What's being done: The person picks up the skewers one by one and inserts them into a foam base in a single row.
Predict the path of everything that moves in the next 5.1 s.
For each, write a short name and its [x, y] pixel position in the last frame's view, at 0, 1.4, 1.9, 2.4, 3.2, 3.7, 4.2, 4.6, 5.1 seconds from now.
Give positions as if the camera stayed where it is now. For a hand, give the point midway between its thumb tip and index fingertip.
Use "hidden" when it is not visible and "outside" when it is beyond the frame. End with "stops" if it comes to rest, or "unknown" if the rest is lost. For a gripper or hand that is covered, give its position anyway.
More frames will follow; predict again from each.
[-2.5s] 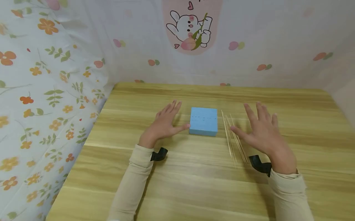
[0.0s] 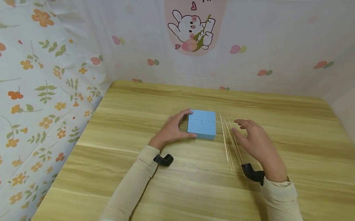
thin bamboo skewer: hidden hidden hidden [226, 139] [225, 140] [232, 131] [218, 103] [202, 98] [200, 97]
right hand: [235, 126] [232, 146] [233, 145] [232, 147] [229, 145] [233, 134] [218, 101] [203, 96] [198, 99]

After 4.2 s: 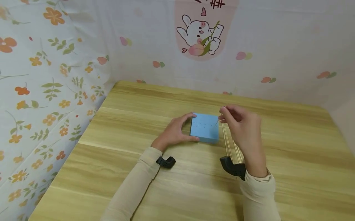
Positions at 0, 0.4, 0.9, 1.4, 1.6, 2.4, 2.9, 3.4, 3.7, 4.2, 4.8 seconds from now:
thin bamboo skewer: [224, 111] [207, 105] [205, 104] [205, 104] [205, 104] [200, 104] stops
right hand: [223, 110] [208, 103] [203, 106] [203, 105] [203, 106] [200, 106] stops

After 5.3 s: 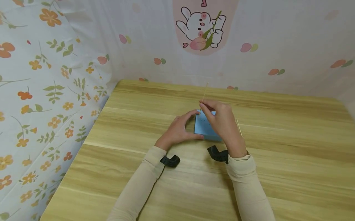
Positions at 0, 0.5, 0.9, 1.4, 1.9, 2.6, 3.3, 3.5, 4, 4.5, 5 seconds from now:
right hand: [201, 104] [201, 104] [210, 99] [242, 122] [253, 145] [244, 144] stops

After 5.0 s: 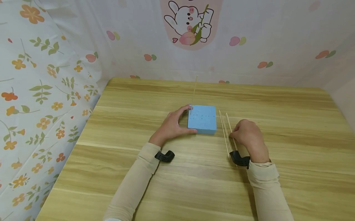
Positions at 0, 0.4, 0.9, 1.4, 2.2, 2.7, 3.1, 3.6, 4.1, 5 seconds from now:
thin bamboo skewer: hidden hidden [232, 136] [232, 134] [239, 111] [210, 92] [203, 95] [202, 95] stops
right hand: [235, 138] [234, 137] [234, 139] [235, 137] [239, 115] [208, 96] [203, 98] [201, 98] stops

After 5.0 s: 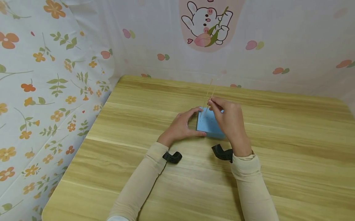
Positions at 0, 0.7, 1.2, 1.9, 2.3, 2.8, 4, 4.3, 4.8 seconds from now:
right hand: [211, 101] [212, 101] [212, 102] [214, 98] [234, 97] [247, 133] [245, 142] [243, 141] [238, 139]

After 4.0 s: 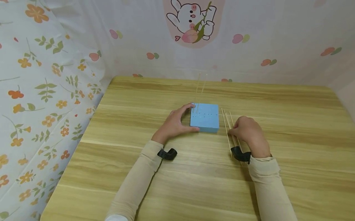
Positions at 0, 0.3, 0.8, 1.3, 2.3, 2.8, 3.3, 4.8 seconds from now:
thin bamboo skewer: [226, 132] [226, 132] [226, 132] [227, 127] [223, 126] [235, 97] [212, 92] [206, 93]
right hand: [236, 134] [234, 133] [230, 132] [231, 130] [227, 119] [234, 101] [211, 95] [205, 97]

